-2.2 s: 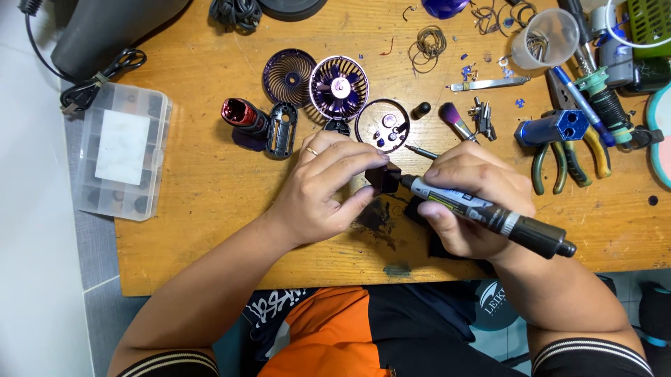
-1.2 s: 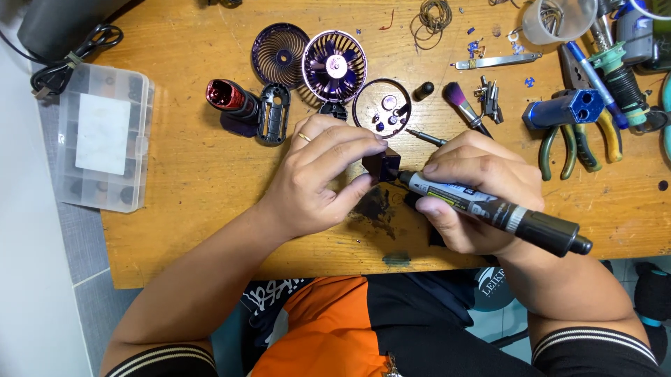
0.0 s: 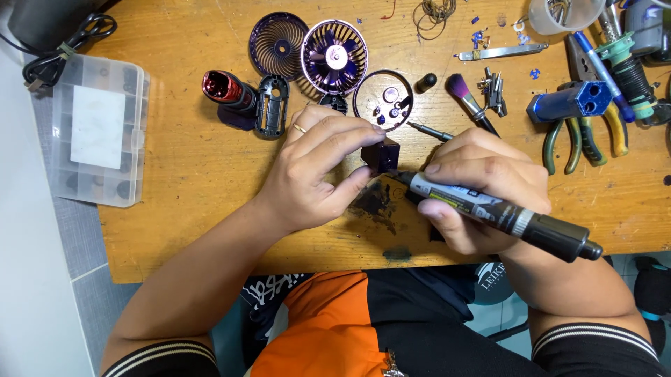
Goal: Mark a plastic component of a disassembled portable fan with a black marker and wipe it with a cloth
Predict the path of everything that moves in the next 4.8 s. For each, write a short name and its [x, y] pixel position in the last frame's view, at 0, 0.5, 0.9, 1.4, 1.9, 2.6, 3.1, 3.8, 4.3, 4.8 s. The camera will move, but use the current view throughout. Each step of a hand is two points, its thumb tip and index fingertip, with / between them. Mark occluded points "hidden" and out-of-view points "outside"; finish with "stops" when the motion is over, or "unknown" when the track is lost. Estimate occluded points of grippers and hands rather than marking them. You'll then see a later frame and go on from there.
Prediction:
black marker with grey label: [497, 214] [497, 212] [494, 211] [491, 211] [496, 211] [503, 212] [499, 213] [503, 204] [511, 198] [509, 199]
right hand: [425, 201]/[429, 175] [427, 199]/[431, 173] [423, 199]/[431, 177] [421, 199]/[428, 175] [426, 198]/[433, 175] [431, 201]/[440, 176] [426, 201]/[433, 181] [430, 193]/[437, 169] [442, 187]/[447, 161] [434, 188]/[439, 166]

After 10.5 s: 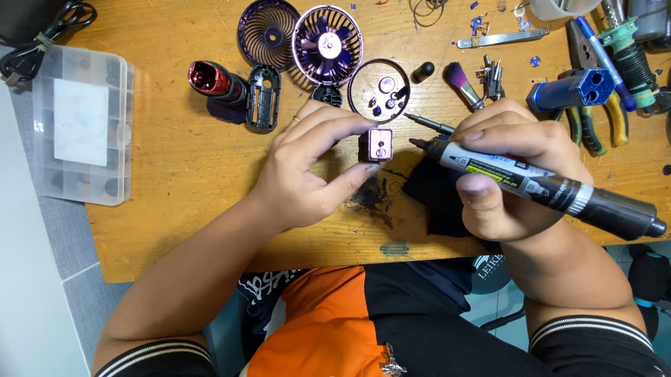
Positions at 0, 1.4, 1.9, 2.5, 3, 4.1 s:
black marker with grey label: [535, 184] [468, 158] [458, 155] [466, 159] [438, 164] [502, 155]
dark purple rectangular plastic fan component: [377, 146] [371, 151] [378, 156] [380, 160] [377, 164] [360, 151]
left hand: [374, 163]/[373, 125] [370, 167]/[370, 133] [364, 172]/[363, 130] [363, 172]/[360, 111] [374, 182]/[359, 122] [348, 168]/[369, 137]
right hand: [466, 175]/[475, 142] [401, 186]/[439, 140] [393, 192]/[428, 137] [393, 203]/[444, 143] [388, 182]/[411, 146] [457, 167]/[491, 127]

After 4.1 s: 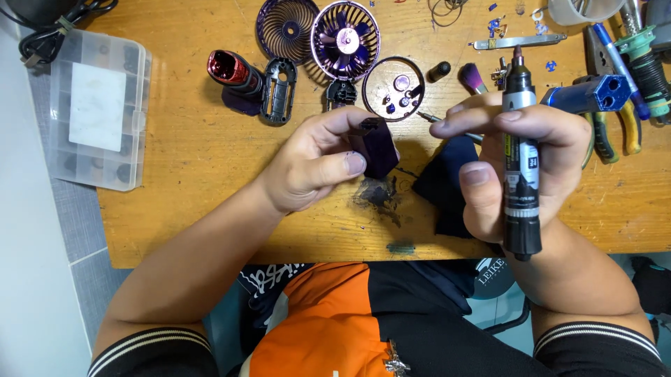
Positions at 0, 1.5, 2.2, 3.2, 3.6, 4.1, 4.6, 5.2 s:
black marker with grey label: [521, 155] [483, 192] [486, 193] [481, 206] [484, 207] [481, 212] [488, 201] [490, 206]
dark purple rectangular plastic fan component: [375, 148] [381, 159] [384, 162] [384, 157] [383, 156] [382, 154] [384, 159] [384, 160]
left hand: [362, 164]/[384, 134] [364, 164]/[401, 146] [369, 170]/[403, 154] [366, 163]/[395, 153] [365, 161]/[400, 148] stops
right hand: [474, 166]/[511, 127] [433, 200]/[439, 156] [436, 195]/[441, 161] [425, 209]/[429, 176] [429, 213]/[432, 177] [420, 218]/[425, 184] [433, 210]/[438, 169] [435, 217]/[438, 180]

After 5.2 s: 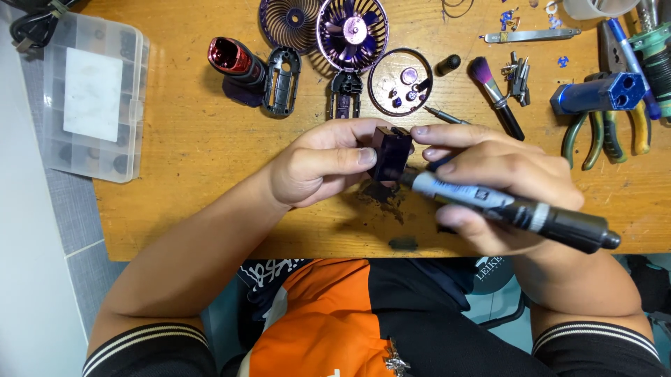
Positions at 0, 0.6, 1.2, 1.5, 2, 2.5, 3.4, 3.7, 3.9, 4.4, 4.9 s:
black marker with grey label: [501, 206] [496, 206] [507, 194] [503, 198] [509, 195] [502, 203] [507, 197] [504, 204] [503, 210] [486, 225] [513, 202]
right hand: [444, 216]/[447, 178] [439, 213]/[445, 174] [457, 197]/[463, 154] [446, 201]/[455, 162] [457, 197]/[463, 155] [444, 203]/[454, 165] [452, 197]/[460, 158] [443, 203]/[453, 168] [443, 209]/[449, 173] [423, 228]/[425, 196] [458, 200]/[467, 161]

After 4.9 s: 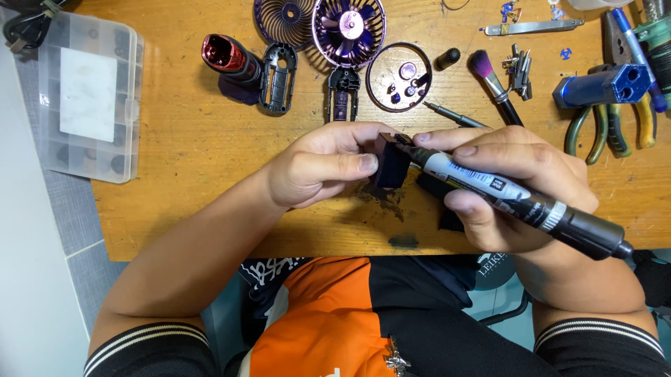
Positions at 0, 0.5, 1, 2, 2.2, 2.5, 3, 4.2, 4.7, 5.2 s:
black marker with grey label: [512, 199] [506, 207] [490, 224] [517, 196] [514, 197] [512, 206] [489, 224] [513, 197] [509, 212] [501, 228]
right hand: [456, 198]/[465, 157] [442, 202]/[452, 170] [421, 219]/[429, 191] [464, 187]/[470, 152] [459, 191]/[468, 156] [447, 201]/[456, 169] [424, 220]/[428, 197] [458, 191]/[468, 155] [445, 205]/[455, 174] [436, 225]/[438, 198]

